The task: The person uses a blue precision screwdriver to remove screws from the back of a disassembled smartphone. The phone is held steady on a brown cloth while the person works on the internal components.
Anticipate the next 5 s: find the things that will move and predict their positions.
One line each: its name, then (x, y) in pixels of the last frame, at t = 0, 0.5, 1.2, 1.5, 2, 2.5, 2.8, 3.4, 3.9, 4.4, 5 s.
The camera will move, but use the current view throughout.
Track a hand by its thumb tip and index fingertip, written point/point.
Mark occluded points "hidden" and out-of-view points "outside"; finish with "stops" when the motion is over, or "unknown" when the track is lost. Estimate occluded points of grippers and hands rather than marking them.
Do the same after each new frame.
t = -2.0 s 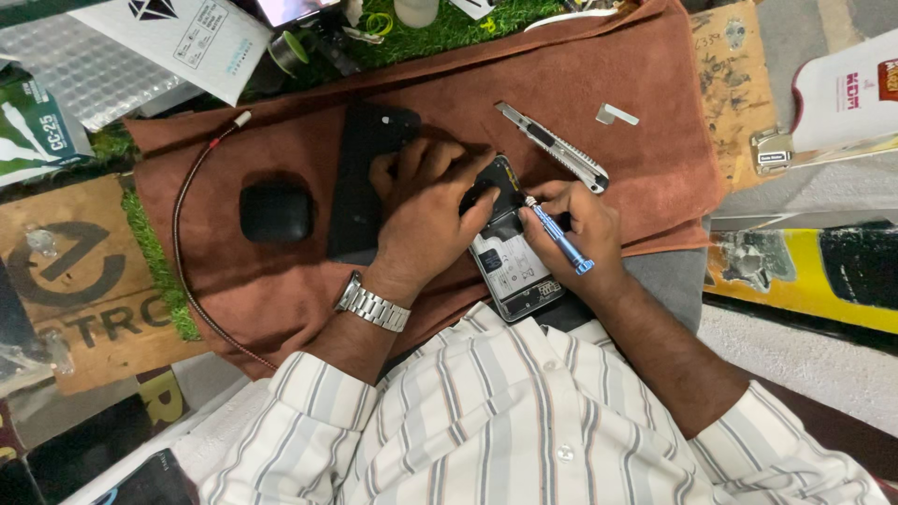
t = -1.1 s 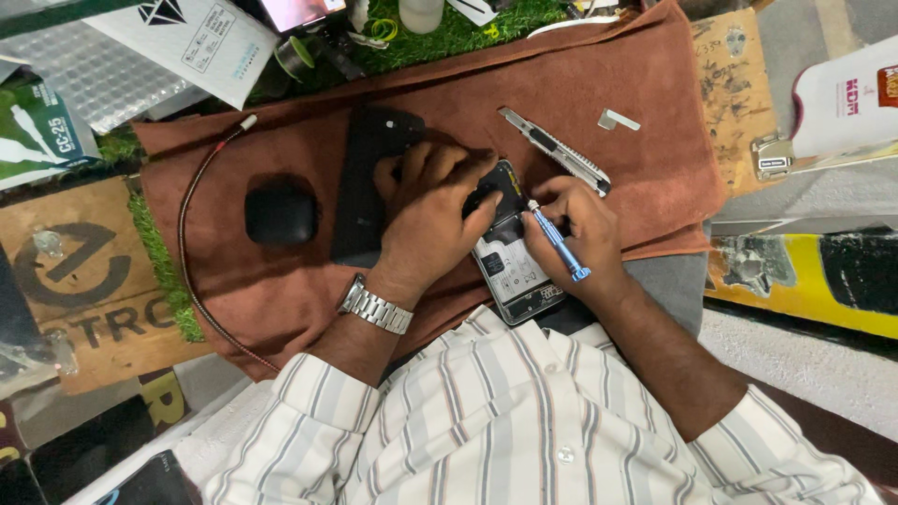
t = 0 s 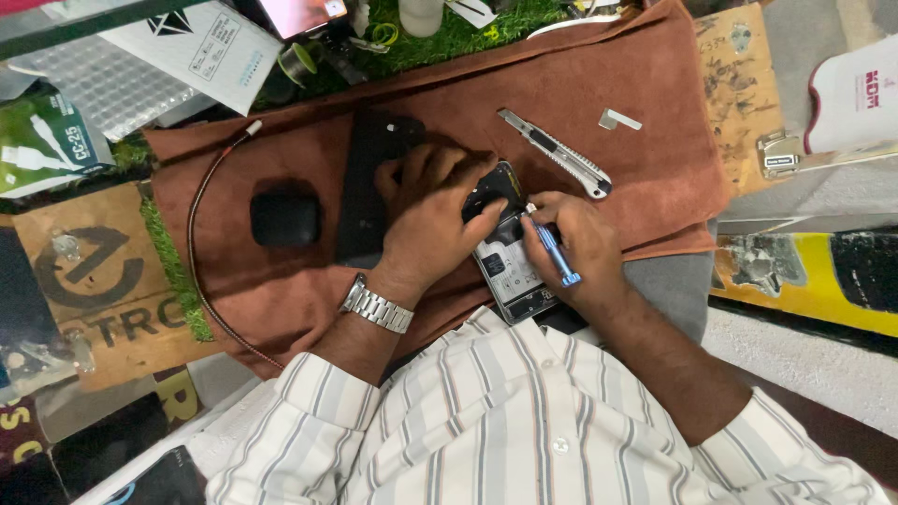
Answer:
blue precision screwdriver: (553, 248) (603, 215) (559, 249) (559, 240) stops
left hand: (498, 213)/(489, 167) (513, 194)/(503, 170) (506, 172)/(497, 165) (494, 162)/(500, 147) (507, 205)/(501, 165) (502, 207)/(500, 168) stops
right hand: (527, 227)/(541, 217) (567, 188)/(583, 186) (533, 232)/(545, 221) (531, 224)/(550, 215) stops

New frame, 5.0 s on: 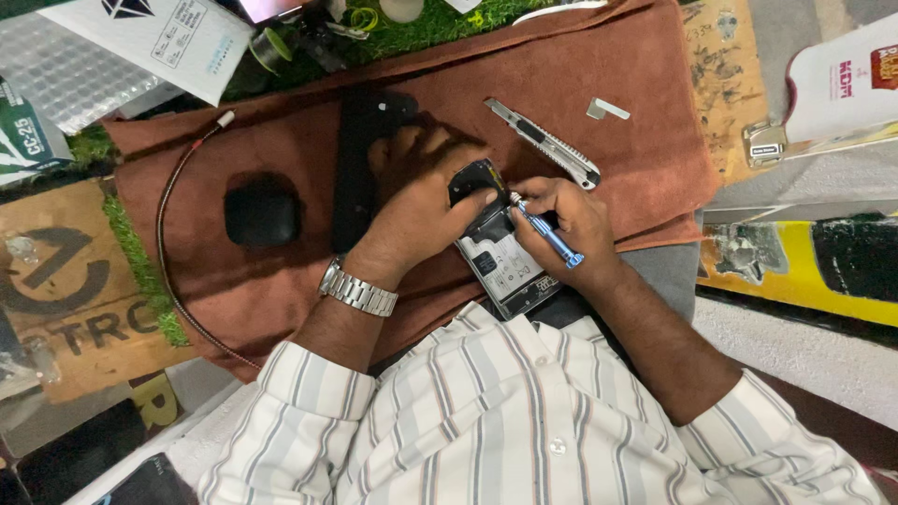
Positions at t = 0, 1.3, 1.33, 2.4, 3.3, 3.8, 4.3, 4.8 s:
blue precision screwdriver: (546, 230) (543, 230) (544, 230) (541, 229) (573, 206) (548, 222) (532, 220) (545, 219)
left hand: (492, 201)/(486, 164) (492, 199)/(485, 158) (492, 199)/(485, 158) (499, 157)/(478, 153) (494, 186)/(484, 163) (491, 155)/(480, 157) (481, 178)/(485, 156) (480, 178)/(486, 157)
right hand: (512, 213)/(534, 204) (512, 214)/(534, 206) (512, 214)/(534, 205) (510, 210)/(529, 201) (537, 188)/(554, 181) (514, 205)/(535, 199) (502, 202)/(524, 192) (510, 203)/(535, 193)

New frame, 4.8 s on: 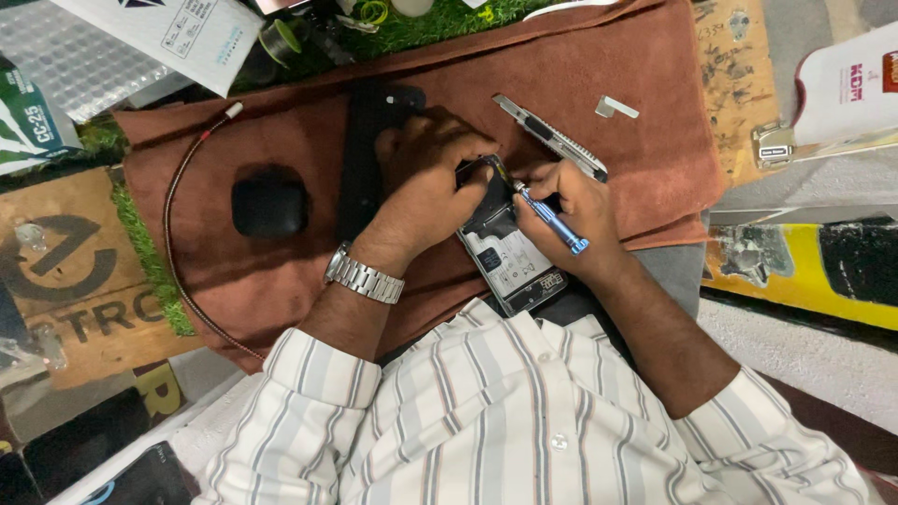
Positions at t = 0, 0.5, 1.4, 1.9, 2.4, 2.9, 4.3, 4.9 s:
blue precision screwdriver: (550, 217) (548, 217) (551, 216) (567, 203) (545, 218) (549, 212) stops
left hand: (486, 175)/(493, 154) (487, 178)/(493, 152) (486, 175)/(493, 155) (500, 168)/(491, 153) (485, 151)/(488, 146) (488, 186)/(493, 152) stops
right hand: (516, 201)/(541, 191) (516, 200)/(537, 193) (515, 196)/(538, 192) (532, 180)/(554, 178) (509, 198)/(532, 192) (511, 190)/(537, 189) (518, 187)/(545, 188) (514, 186)/(538, 184)

